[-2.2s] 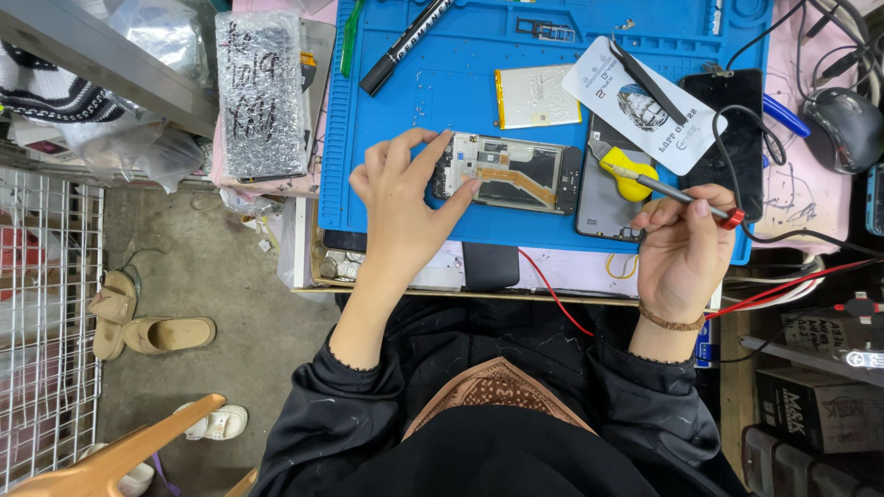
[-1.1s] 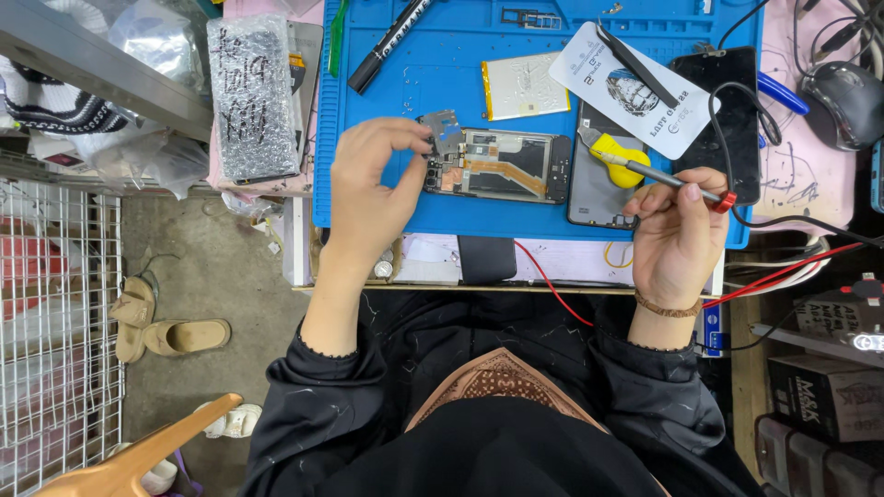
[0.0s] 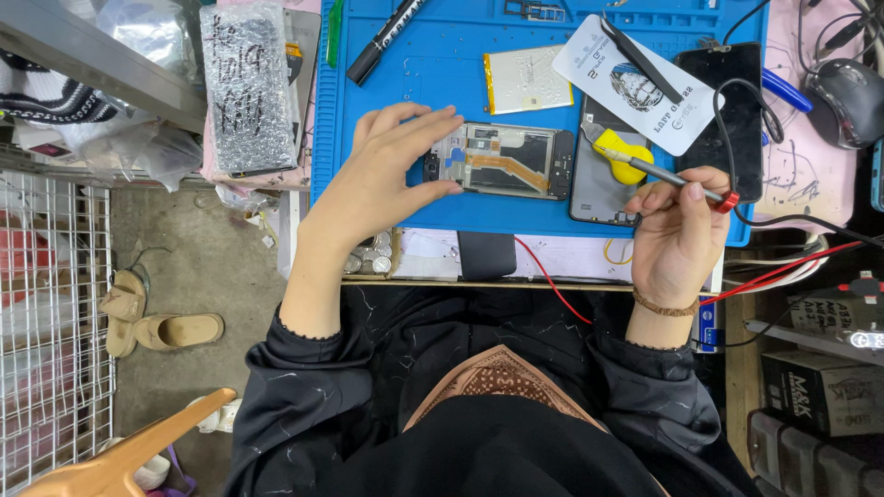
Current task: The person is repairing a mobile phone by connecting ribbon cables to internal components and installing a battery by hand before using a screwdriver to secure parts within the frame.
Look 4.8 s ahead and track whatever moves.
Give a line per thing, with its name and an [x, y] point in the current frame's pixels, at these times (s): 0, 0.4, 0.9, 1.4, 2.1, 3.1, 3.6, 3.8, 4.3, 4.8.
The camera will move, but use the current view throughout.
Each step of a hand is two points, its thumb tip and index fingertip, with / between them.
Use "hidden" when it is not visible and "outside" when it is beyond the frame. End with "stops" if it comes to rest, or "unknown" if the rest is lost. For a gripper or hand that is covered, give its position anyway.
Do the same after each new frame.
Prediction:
opened phone frame: [500, 160] [501, 161] [500, 163] [498, 162] [489, 166] [489, 166] [483, 164] stops
metal shield plate with blue sticker: [449, 155] [449, 155] [450, 159] [449, 155] [416, 119] [377, 71] [426, 91] [438, 90] [440, 88] [432, 75]
white phone battery with yellow edge: [528, 80] [528, 80] [528, 80] [528, 80] [520, 87] [501, 105] [501, 160] [499, 160] stops
gray screwdriver with red cap: [667, 175] [668, 177] [659, 173] [576, 114] hidden hidden [592, 77] stops
left hand: [454, 195]/[457, 119] [454, 197]/[453, 122] [452, 198]/[455, 141] [449, 191]/[452, 128] [399, 133]/[398, 112] [402, 132]/[360, 72] [468, 172]/[407, 86] [477, 216]/[414, 91] [478, 207]/[420, 87] [464, 167]/[404, 74]
right hand: [696, 185]/[686, 181] [696, 185]/[687, 181] [689, 186]/[675, 181] [589, 156]/[577, 147] [542, 108]/[527, 73] [534, 82]/[527, 74] [511, 129]/[503, 126] [507, 128]/[499, 127] [509, 149]/[495, 130] [505, 152]/[466, 137]

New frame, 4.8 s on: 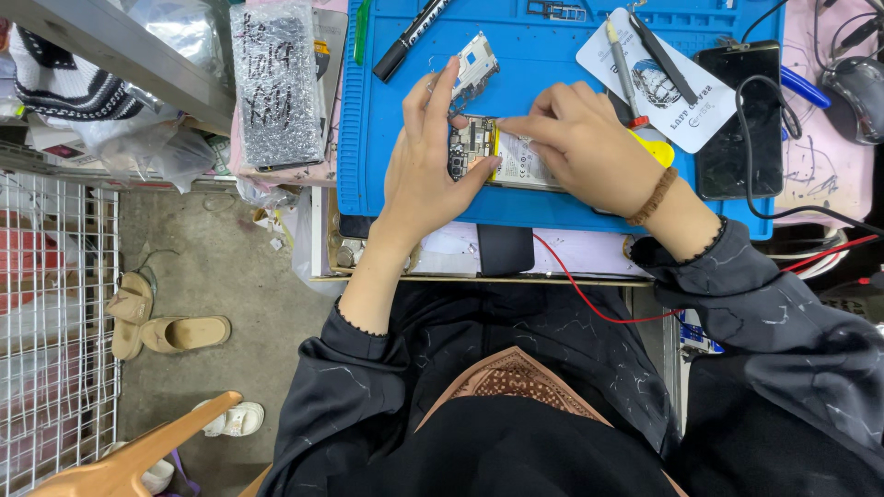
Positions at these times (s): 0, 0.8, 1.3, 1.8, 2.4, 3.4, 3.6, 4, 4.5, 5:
metal shield plate with blue sticker: [472, 69] [472, 66] [470, 67] [469, 70] [466, 68] [484, 136] [479, 148] stops
white phone battery with yellow edge: [528, 156] [526, 150] [533, 159] [537, 162] [538, 161] [535, 180] stops
left hand: [498, 161]/[448, 67] [496, 166]/[451, 56] [494, 167]/[446, 57] [496, 169]/[445, 58] [494, 167]/[443, 57] [460, 173]/[466, 162] [449, 181]/[456, 162] [462, 189]/[462, 169] [461, 185]/[460, 169] [463, 179]/[457, 169]
right hand: [538, 145]/[502, 130] [527, 141]/[491, 130] [530, 145]/[492, 134] [529, 134]/[492, 131] [532, 130]/[489, 126] [503, 112]/[505, 99] [498, 123]/[497, 114] [492, 125]/[494, 116] [489, 139]/[495, 115] [487, 139]/[495, 117]

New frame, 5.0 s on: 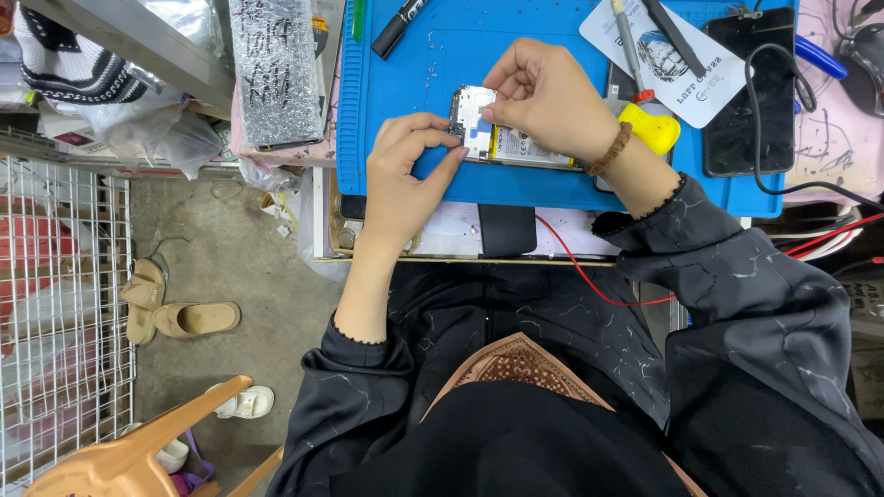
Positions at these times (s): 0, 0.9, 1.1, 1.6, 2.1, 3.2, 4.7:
opened phone frame: [518, 135] [513, 130] [511, 130] [510, 129] [511, 130] [511, 130] [531, 103]
metal shield plate with blue sticker: [474, 121] [469, 120] [470, 119] [468, 123] [469, 123] [468, 121] [496, 54]
left hand: [461, 153]/[454, 143] [463, 152]/[453, 149] [460, 152]/[452, 148] [460, 153]/[450, 144] [459, 155]/[452, 137] [454, 155]/[466, 111] [499, 135]/[452, 50]
right hand: [486, 113]/[494, 90] [486, 118]/[491, 95] [482, 118]/[470, 95] [482, 118]/[461, 99] [479, 119]/[466, 92] [501, 124]/[478, 118] [528, 68]/[521, 52]

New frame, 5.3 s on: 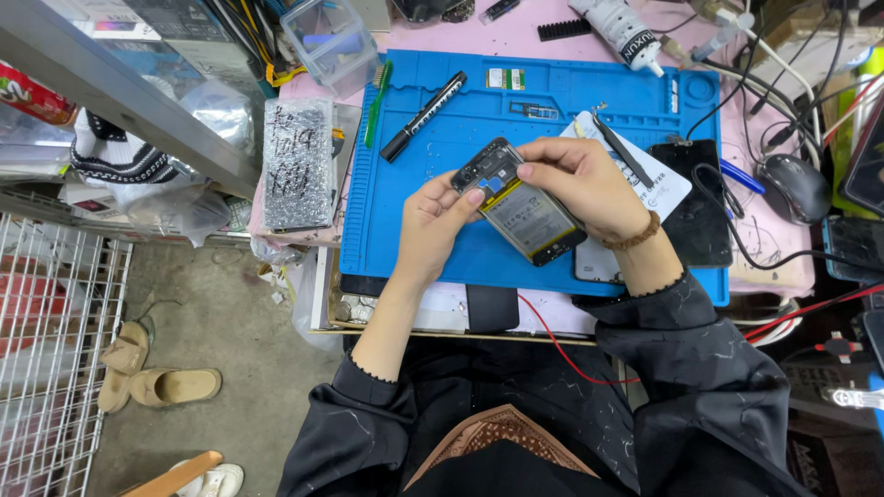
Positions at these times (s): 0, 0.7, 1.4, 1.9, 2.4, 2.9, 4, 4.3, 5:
opened phone frame: [518, 200] [500, 200] [496, 207] [498, 214] stops
left hand: [476, 194]/[479, 171] [478, 197]/[483, 174] [470, 191]/[484, 178] [473, 189]/[486, 187] [471, 197]/[484, 184] [474, 201]/[485, 189] [480, 201]/[490, 178] [479, 199]/[491, 182] [469, 193]/[489, 187]
right hand: [524, 171]/[509, 164] [521, 164]/[509, 156] [516, 175]/[508, 163] [516, 172]/[504, 165] [510, 168]/[505, 167] [521, 195]/[530, 178] [521, 181]/[528, 171] [517, 180]/[526, 178] [511, 175]/[531, 177]

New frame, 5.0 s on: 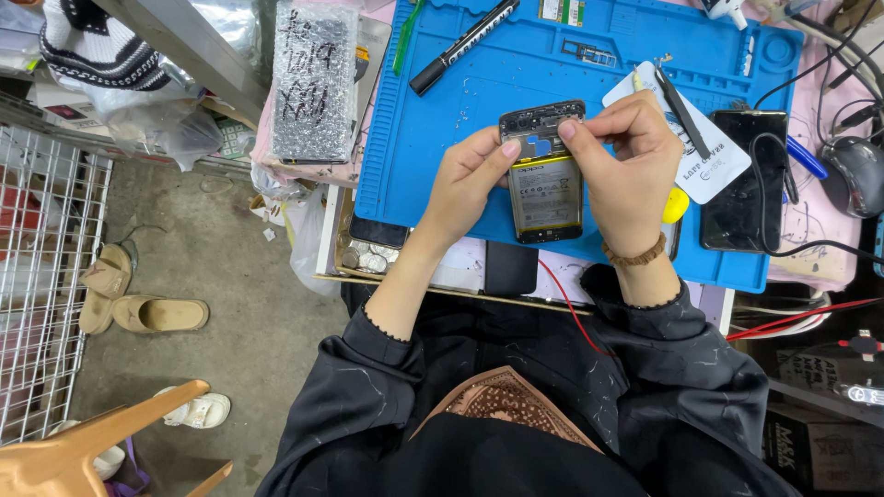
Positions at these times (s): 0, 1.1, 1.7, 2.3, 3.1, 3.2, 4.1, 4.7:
opened phone frame: [543, 171] [537, 177] [532, 176] [529, 175] [560, 172] [561, 180] [561, 191] [563, 181]
gray screwdriver with red cap: [638, 84] [638, 84] [638, 84] [638, 84] [638, 84] [638, 84] [638, 84] [683, 145]
left hand: [511, 144]/[533, 139] [522, 151]/[535, 133] [522, 131]/[524, 126] [514, 129]/[518, 120] [482, 171]/[503, 126] [487, 187]/[514, 162] [509, 214]/[514, 196] [511, 216]/[513, 198]
right hand: [565, 127]/[587, 132] [571, 123]/[564, 118] [548, 143]/[548, 118] [548, 156]/[543, 139] [574, 126]/[555, 111] [562, 140]/[549, 111] [624, 130]/[622, 114] [663, 142]/[670, 114]

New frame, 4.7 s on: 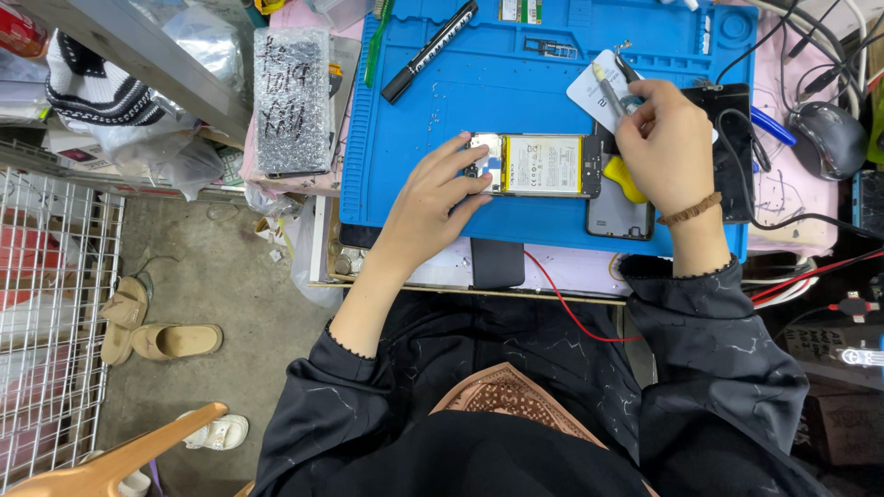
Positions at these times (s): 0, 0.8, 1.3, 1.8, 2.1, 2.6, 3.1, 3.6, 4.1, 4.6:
opened phone frame: [533, 164] [528, 168] [518, 173] stops
gray screwdriver with red cap: [616, 106] [553, 120] [559, 102] [565, 107] [534, 112] [525, 114] [541, 117] [530, 126] stops
left hand: [485, 202]/[484, 184] [472, 201]/[478, 183] [470, 201]/[475, 176] [457, 132]/[463, 123] [460, 128]/[464, 120] [461, 126]/[462, 123] [460, 144]/[466, 115] [463, 144]/[470, 113] [463, 145]/[465, 108] [460, 145]/[464, 109]
right hand: [628, 116]/[631, 89] [565, 135]/[556, 117] [560, 135]/[561, 107] [585, 114]/[578, 102] [544, 111]/[535, 104] [542, 111]/[535, 104] [568, 114]/[560, 107] [556, 123]/[550, 116] stops

